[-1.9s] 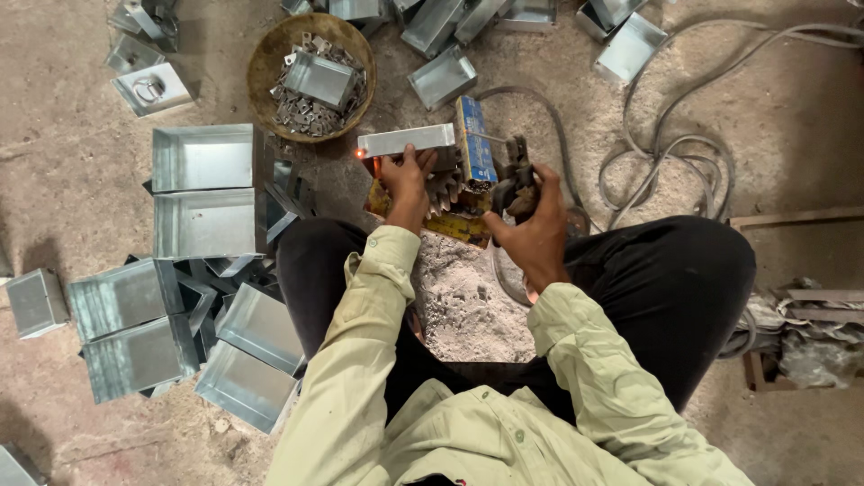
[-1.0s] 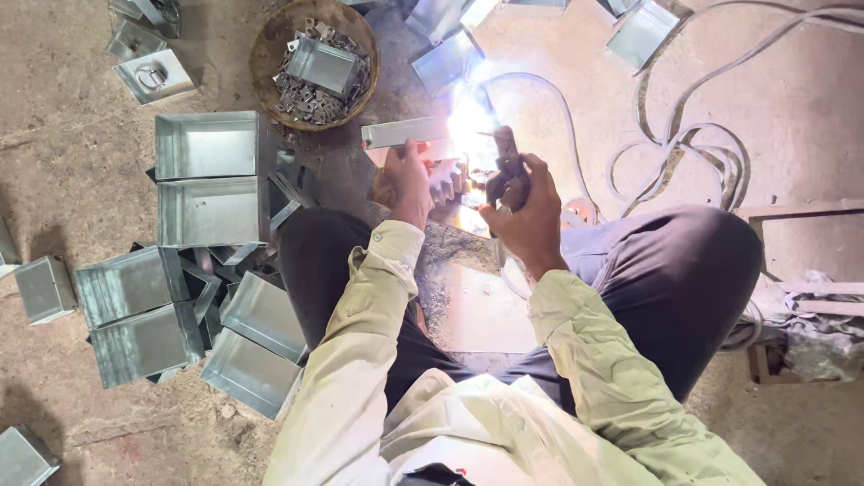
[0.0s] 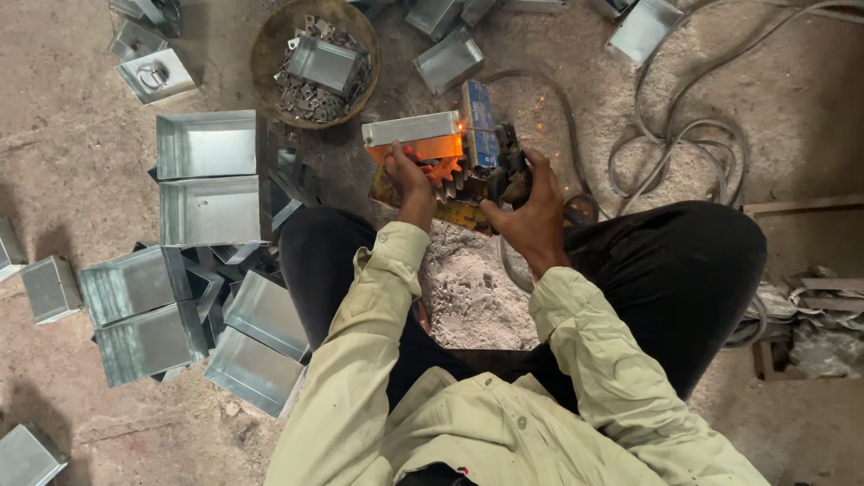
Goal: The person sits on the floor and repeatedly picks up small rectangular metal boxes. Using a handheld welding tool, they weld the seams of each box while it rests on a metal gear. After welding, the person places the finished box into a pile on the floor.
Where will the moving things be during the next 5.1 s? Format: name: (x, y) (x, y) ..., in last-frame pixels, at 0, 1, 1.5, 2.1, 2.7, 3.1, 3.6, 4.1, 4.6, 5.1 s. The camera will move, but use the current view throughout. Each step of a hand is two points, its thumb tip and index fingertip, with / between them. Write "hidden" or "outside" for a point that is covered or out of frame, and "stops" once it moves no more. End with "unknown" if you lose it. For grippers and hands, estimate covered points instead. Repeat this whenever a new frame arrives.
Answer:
welding electrode holder: (510, 167) (515, 165) (513, 168) (511, 166) (525, 161) (529, 161) (523, 163) (515, 171) (516, 174) (524, 168)
rectangular metal box: (412, 136) (412, 136) (414, 136) (408, 138) (410, 144) (420, 142) (417, 157) (423, 164) stops
left hand: (393, 141)/(408, 149) (398, 138)/(413, 144) (392, 143)/(411, 147) (389, 143)/(403, 144) (406, 128)/(414, 131) (423, 176)/(432, 167) (422, 145)/(432, 133) (411, 126)/(410, 108) (359, 113)/(352, 93) (357, 109)/(349, 89)

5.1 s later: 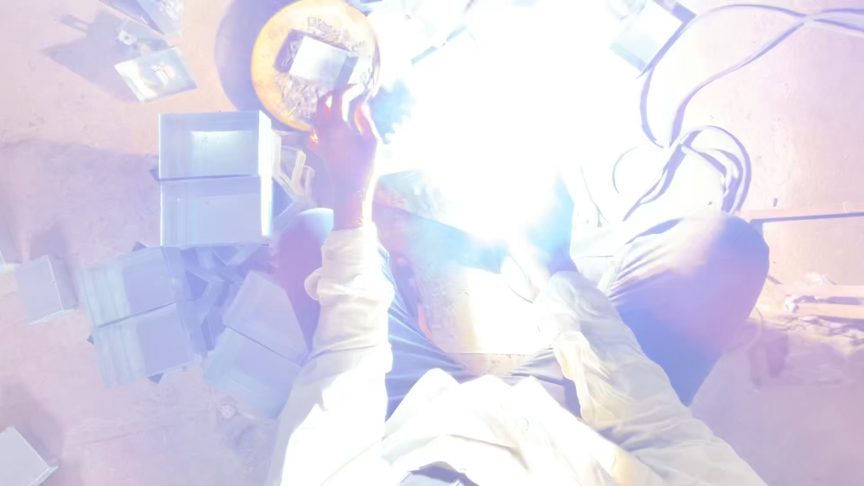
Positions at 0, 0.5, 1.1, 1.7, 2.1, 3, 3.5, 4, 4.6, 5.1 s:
welding electrode holder: (529, 169) (538, 162) (518, 173) (513, 177) (512, 175) (529, 161) (539, 170) (546, 162) (553, 143) (560, 162)
rectangular metal box: (430, 160) (432, 157) (416, 130) (417, 133) (415, 131) (414, 129) (413, 135) (145, 259) outside outside
left hand: (362, 107)/(355, 87) (437, 170)/(431, 140) (417, 134)/(409, 135) (419, 134)/(411, 137) (417, 132)/(412, 135) (417, 128)/(419, 129) (411, 128)/(406, 128) (46, 337)/(15, 310) (263, 296)/(245, 286) (278, 278)/(260, 267)
right hand: (499, 201)/(534, 156) (505, 192)/(551, 147) (489, 203)/(530, 157) (490, 205)/(525, 158) (492, 206)/(525, 161) (500, 194)/(540, 149) (505, 194)/(553, 151) (515, 187)/(557, 144) (519, 166)/(567, 125) (520, 177)/(577, 136)

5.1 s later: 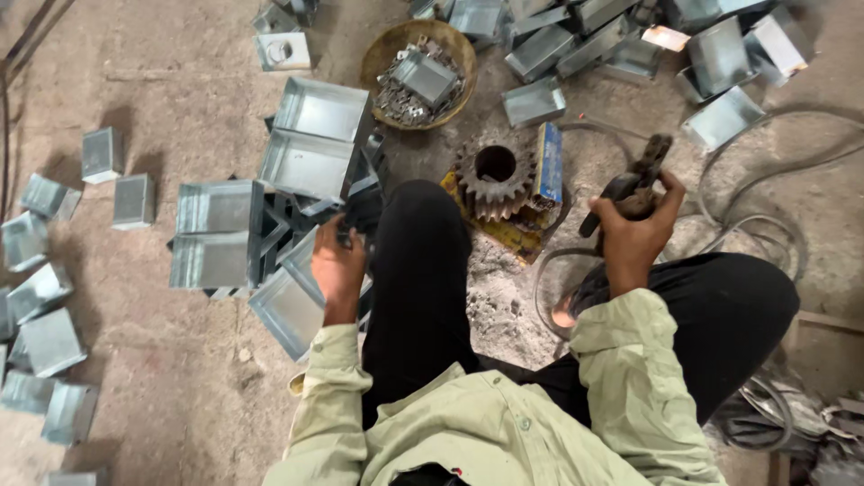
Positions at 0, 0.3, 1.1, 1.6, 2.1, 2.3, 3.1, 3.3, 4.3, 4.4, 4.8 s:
welding electrode holder: (635, 189) (643, 181) (653, 183) (654, 184) (649, 184) (640, 189) (643, 208) (632, 191) (590, 167) stops
rectangular metal box: (313, 263) (313, 263) (313, 263) (326, 260) (325, 260) (328, 253) (530, 126) (525, 152) (517, 152) stops
left hand: (352, 230)/(342, 215) (338, 257)/(330, 251) (353, 262)/(341, 263) (373, 258)/(357, 257) (367, 250)/(349, 249) (356, 254)/(344, 249) (510, 155)/(513, 115) (506, 166)/(519, 135) (489, 124)/(487, 99) stops
right hand: (594, 195)/(656, 169) (601, 198)/(659, 172) (609, 200)/(671, 170) (610, 200)/(676, 168) (607, 198)/(668, 168) (600, 202)/(658, 174) (664, 189)/(636, 197) (624, 184)/(633, 189) (559, 190)/(608, 152) stops

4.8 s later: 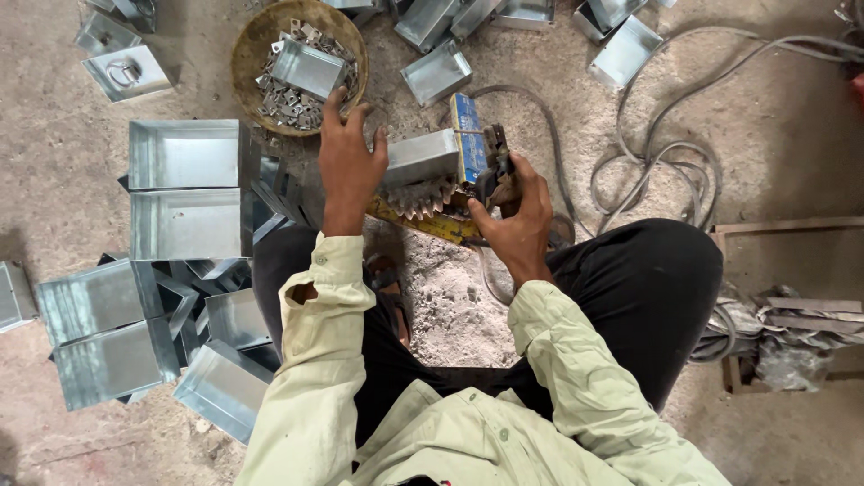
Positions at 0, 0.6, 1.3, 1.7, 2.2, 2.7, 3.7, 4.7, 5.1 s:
welding electrode holder: (497, 169) (502, 169) (508, 170) (508, 162) (515, 158) (523, 162) (504, 181) (491, 180) (495, 178)
rectangular metal box: (420, 158) (420, 158) (420, 158) (420, 158) (421, 153) (426, 114) (397, 139) stops
left hand: (379, 132)/(367, 106) (383, 129)/(372, 105) (385, 129)/(374, 100) (374, 124)/(362, 92) (404, 164)/(401, 136) (414, 146)/(399, 118) (401, 143)/(392, 140) (399, 142)/(398, 145) (405, 139)/(405, 145)
right hand: (473, 200)/(513, 151) (476, 198)/(518, 152) (486, 200)/(521, 154) (482, 192)/(526, 148) (478, 185)/(537, 141) (485, 184)/(548, 143) (469, 206)/(511, 167) (465, 209)/(503, 163) (467, 207)/(506, 162)

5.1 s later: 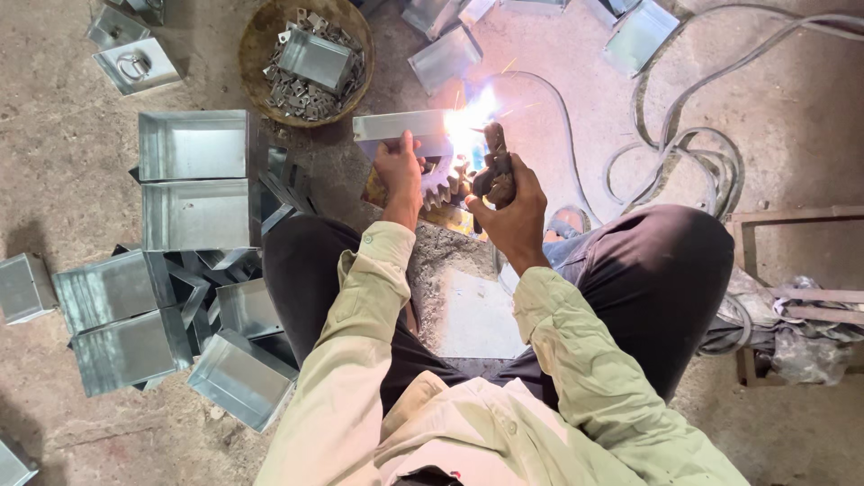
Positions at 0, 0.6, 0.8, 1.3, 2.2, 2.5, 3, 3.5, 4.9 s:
welding electrode holder: (497, 169) (508, 163) (511, 163) (514, 165) (490, 177) (489, 172) (499, 168) (507, 166) (502, 172)
rectangular metal box: (401, 132) (397, 135) (395, 138) (401, 140) (404, 163) (404, 163) (404, 163) (406, 122) (398, 123)
left hand: (408, 133)/(408, 139) (401, 134)/(404, 138) (399, 132)/(400, 137) (412, 165)/(421, 156) (322, 106)/(320, 87) (299, 104)/(297, 88) (345, 110)/(337, 89) (414, 124)/(390, 113) (408, 126)/(405, 128)

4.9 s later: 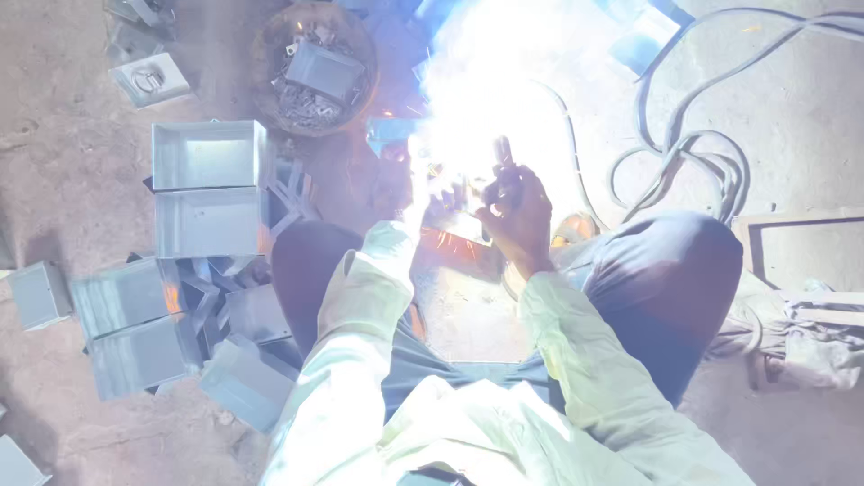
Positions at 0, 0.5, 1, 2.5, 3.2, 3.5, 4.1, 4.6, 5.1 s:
welding electrode holder: (505, 181) (530, 181) (537, 173) (523, 183) (508, 182) (508, 185) (508, 186) (512, 182) (525, 178)
rectangular metal box: (402, 136) (411, 141) (308, 138) (38, 433) stops
rectangular metal box: (248, 385) (248, 385) (248, 385) (432, 157) (433, 169) (433, 169) (433, 169) (433, 169) (445, 160)
left hand: (412, 139)/(409, 141) (414, 136)/(413, 137) (303, 130)/(291, 131) (424, 188)/(409, 150) (415, 139)/(400, 106) (398, 130)/(389, 117) (390, 127)/(386, 120) (387, 123)/(380, 110) (439, 176)/(426, 149)
right hand: (481, 206)/(508, 167) (492, 202)/(527, 172) (512, 194)/(540, 164) (493, 207)/(529, 172) (483, 211)/(522, 166) (485, 210)/(521, 165) (487, 209)/(523, 166) (487, 207)/(521, 165) (494, 204)/(539, 163)

